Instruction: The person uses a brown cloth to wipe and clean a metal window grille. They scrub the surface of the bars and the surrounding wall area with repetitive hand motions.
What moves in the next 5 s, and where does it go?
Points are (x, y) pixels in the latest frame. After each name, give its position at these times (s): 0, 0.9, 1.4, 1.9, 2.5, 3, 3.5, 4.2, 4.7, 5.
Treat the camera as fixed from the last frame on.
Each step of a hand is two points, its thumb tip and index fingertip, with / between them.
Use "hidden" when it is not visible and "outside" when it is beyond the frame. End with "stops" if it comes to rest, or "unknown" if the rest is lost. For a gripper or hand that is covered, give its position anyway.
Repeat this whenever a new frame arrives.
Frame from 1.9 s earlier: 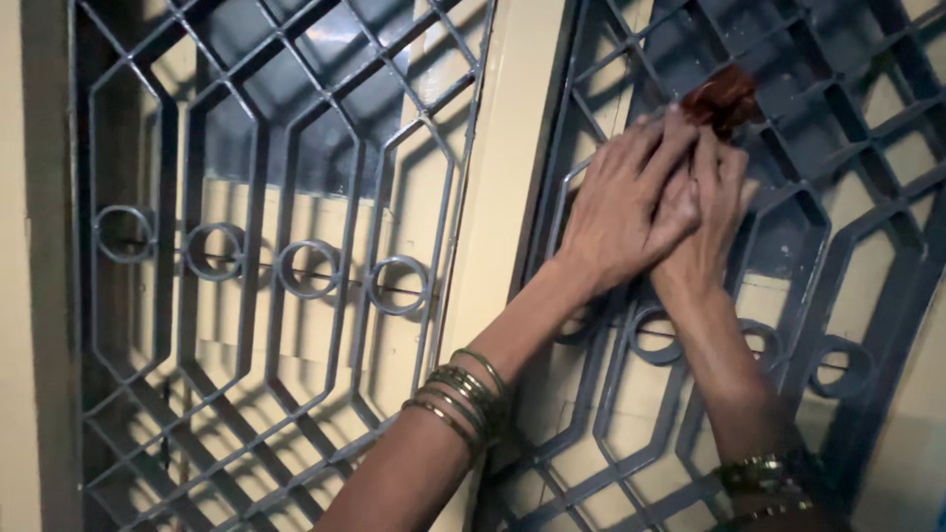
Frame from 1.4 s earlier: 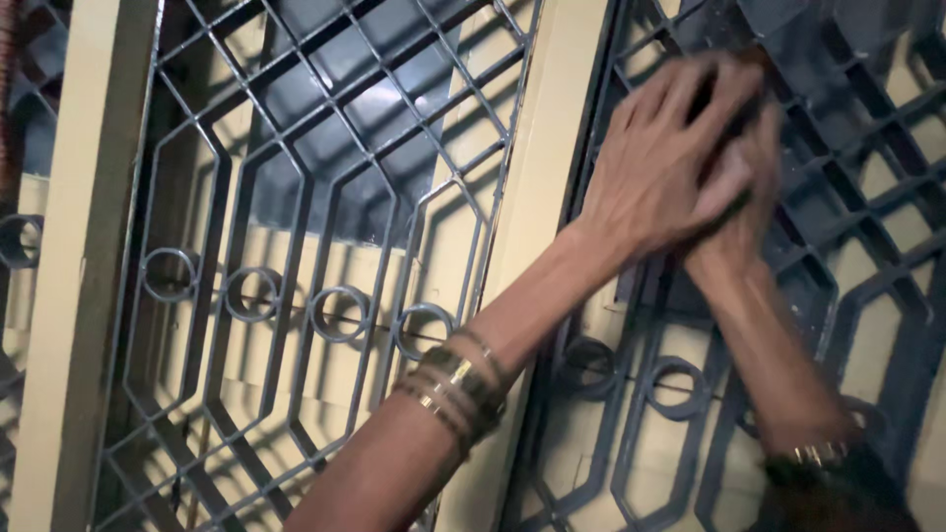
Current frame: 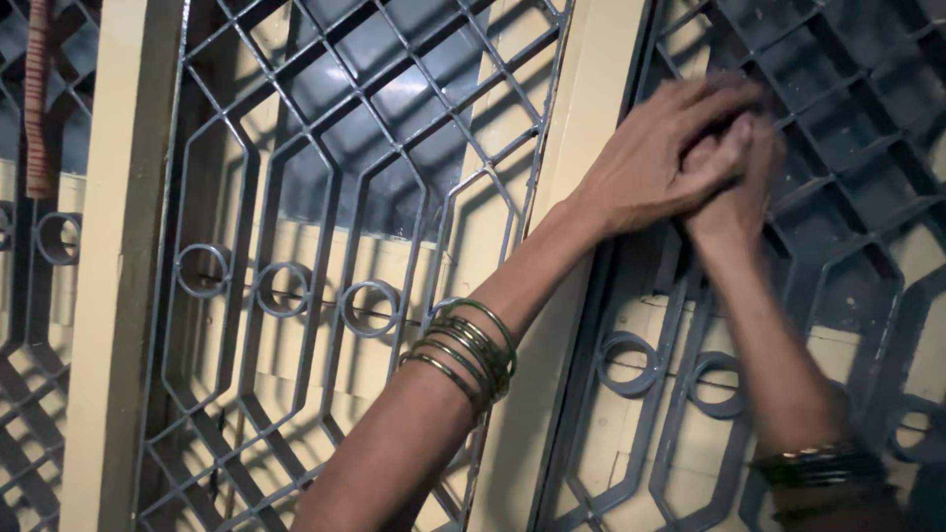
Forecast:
brown cloth: hidden hidden (792, 139) (811, 126) (836, 108) (817, 148) outside outside (924, 173) outside
left hand: (742, 143)/(746, 86) (787, 177)/(776, 113) (814, 218)/(799, 150) (796, 205)/(796, 128) (830, 184)/(821, 117) (799, 212)/(851, 150) (933, 207)/outside outside/(945, 140) outside/(945, 162) outside
right hand: (682, 144)/(704, 126) (709, 220)/(719, 188) (729, 202)/(754, 165) (731, 170)/(765, 146) (834, 193)/(828, 142) (792, 200)/(800, 163) (891, 210)/(928, 167) (931, 211)/(916, 179) (881, 228)/(888, 189) (874, 197)/(905, 163)

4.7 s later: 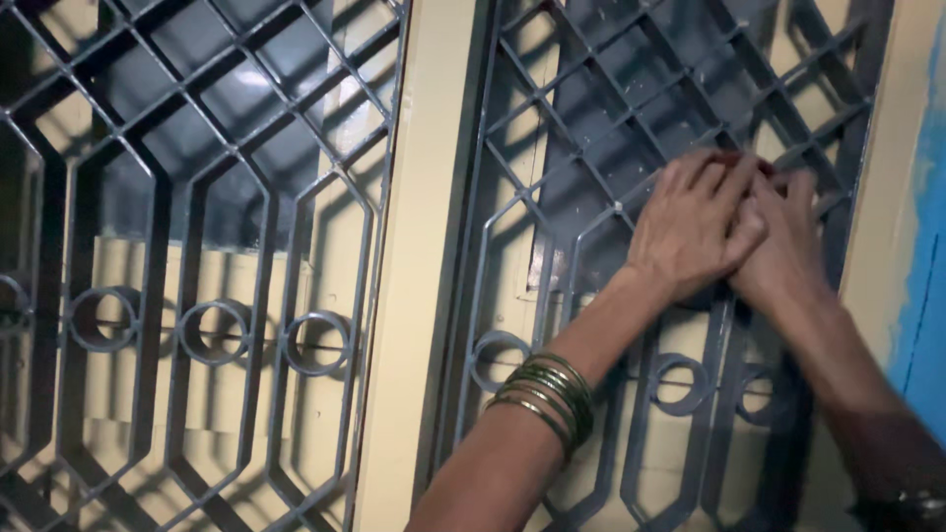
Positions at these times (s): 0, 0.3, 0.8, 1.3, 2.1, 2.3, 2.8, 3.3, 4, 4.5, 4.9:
brown cloth: (736, 161) (756, 147) (703, 155) (817, 114) (781, 165) (772, 162) (801, 145) (800, 147) (821, 201) (891, 164) (762, 212)
left hand: (757, 209)/(748, 150) (768, 175)/(765, 121) (761, 237)/(746, 168) (893, 191)/(899, 126) (913, 221)/(919, 159) (864, 232)/(862, 183) (924, 238)/outside (883, 230)/(866, 156) (890, 294)/(903, 243) outside (800, 293)/(801, 238)
right hand: (711, 214)/(714, 178) (702, 184)/(725, 153) (683, 231)/(684, 185) (760, 176)/(810, 131) (789, 190)/(801, 178) (793, 192)/(792, 184) (835, 181)/(862, 158) (811, 203)/(825, 172) (785, 259)/(825, 225) (834, 247)/(886, 224) (726, 275)/(747, 233)

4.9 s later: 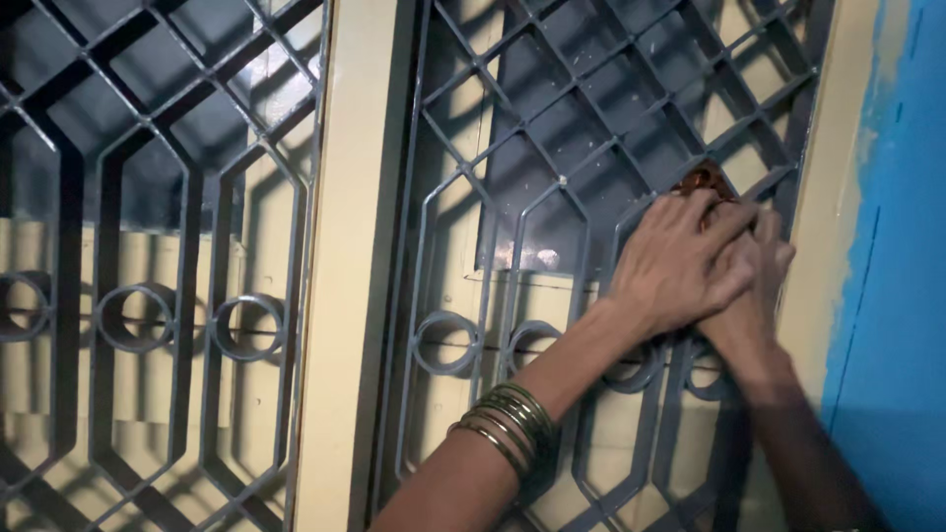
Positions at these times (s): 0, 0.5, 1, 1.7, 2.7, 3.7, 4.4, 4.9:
brown cloth: (704, 185) (715, 141) (619, 174) (525, 27) (466, 80) outside outside (484, 3)
left hand: (739, 265)/(740, 209) (738, 239)/(751, 171) (626, 263)/(638, 204) (570, 116)/(560, 67) (461, 135)/(462, 95) (480, 28)/outside (494, 89)/outside (471, 103)/(475, 13)
right hand: (672, 250)/(692, 207) (656, 234)/(680, 189) (584, 247)/(604, 203) (491, 153)/(509, 105) (416, 168)/(436, 120) (458, 62)/(470, 47) (512, 61)/(506, 33) (480, 104)/(481, 52)

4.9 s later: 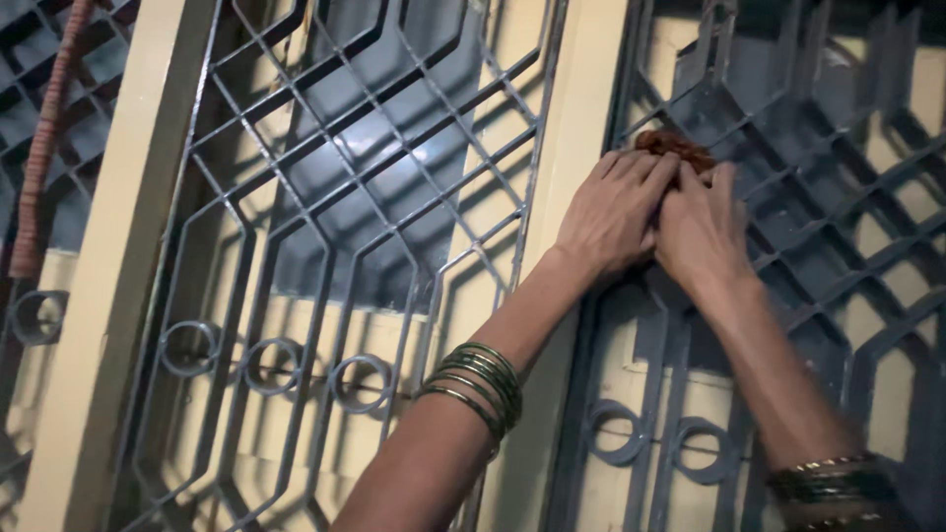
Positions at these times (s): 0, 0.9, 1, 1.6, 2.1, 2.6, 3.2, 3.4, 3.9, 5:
brown cloth: (674, 149) (737, 56) (731, 62) (706, 93) (716, 58) (720, 66) (745, 137) (857, 84) (781, 126) (804, 92)
left hand: (656, 223)/(671, 159) (706, 60)/(698, 17) (705, 74)/(700, 34) (719, 120)/(699, 79) (700, 144)/(702, 79) (693, 150)/(701, 76) (701, 174)/(719, 108) (718, 172)/(733, 106) (734, 175)/(743, 106) (751, 143)/(782, 68)
right hand: (657, 222)/(661, 182) (693, 40)/(698, 61) (675, 48)/(689, 61) (710, 163)/(710, 137) (708, 96)/(749, 56) (733, 136)/(729, 93) (736, 199)/(726, 150) (814, 115)/(842, 107) (765, 130)/(771, 110) (811, 58)/(840, 36)

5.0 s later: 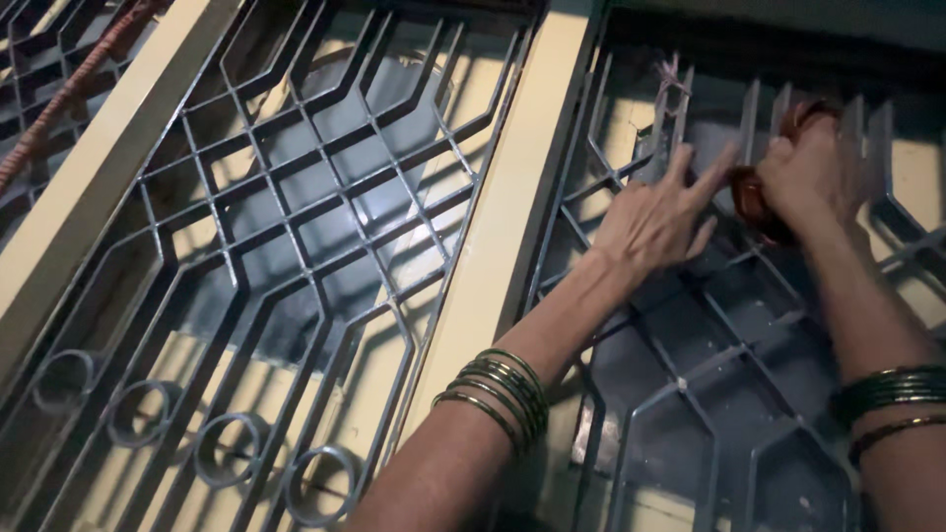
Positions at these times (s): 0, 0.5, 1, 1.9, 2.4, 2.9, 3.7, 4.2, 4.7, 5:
brown cloth: (772, 180) (784, 147) (779, 159) (718, 115) (722, 107) (714, 160) (660, 221) (642, 127) (682, 185) (808, 295)
left hand: (707, 223)/(728, 146) (750, 195)/(750, 122) (753, 198)/(751, 128) (697, 208)/(682, 133) (707, 213)/(688, 130) (689, 235)/(684, 154) (652, 178)/(642, 114) (652, 194)/(638, 136) (667, 265)/(680, 193) (751, 242)/(766, 177)
right hand: (773, 146)/(803, 127) (769, 110)/(821, 89) (768, 115)/(794, 120) (710, 129)/(759, 116) (740, 119)/(740, 95) (718, 172)/(711, 150) (643, 120)/(640, 109) (636, 151)/(630, 134) (682, 224)/(676, 192) (819, 196)/(818, 163)

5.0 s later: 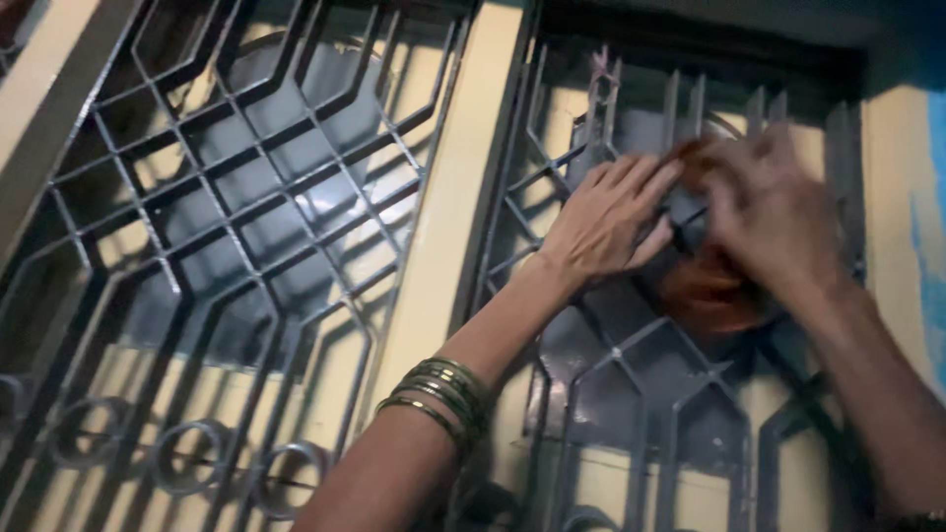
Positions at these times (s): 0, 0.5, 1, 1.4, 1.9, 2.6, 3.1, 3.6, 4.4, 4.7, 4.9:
brown cloth: (709, 266) (776, 213) (780, 169) (790, 199) (799, 244) (773, 233) (797, 182) (832, 185) (814, 223) (824, 263) (775, 193)
left hand: (664, 222)/(675, 165) (766, 200)/(758, 149) (777, 138)/(764, 88) (784, 175)/(780, 108) (786, 230)/(798, 163) (765, 200)/(763, 138) (774, 174)/(762, 106) (762, 177)/(764, 112) (768, 209)/(794, 144) (760, 218)/(778, 152) (726, 193)/(730, 129)
right hand: (716, 181)/(715, 151) (774, 164)/(774, 143) (768, 92)/(774, 71) (771, 114)/(767, 105) (805, 208)/(793, 185) (783, 151)/(791, 147) (797, 103)/(803, 94) (825, 110)/(834, 87) (796, 194)/(810, 170) (775, 227)/(807, 234) (783, 130)/(796, 96)

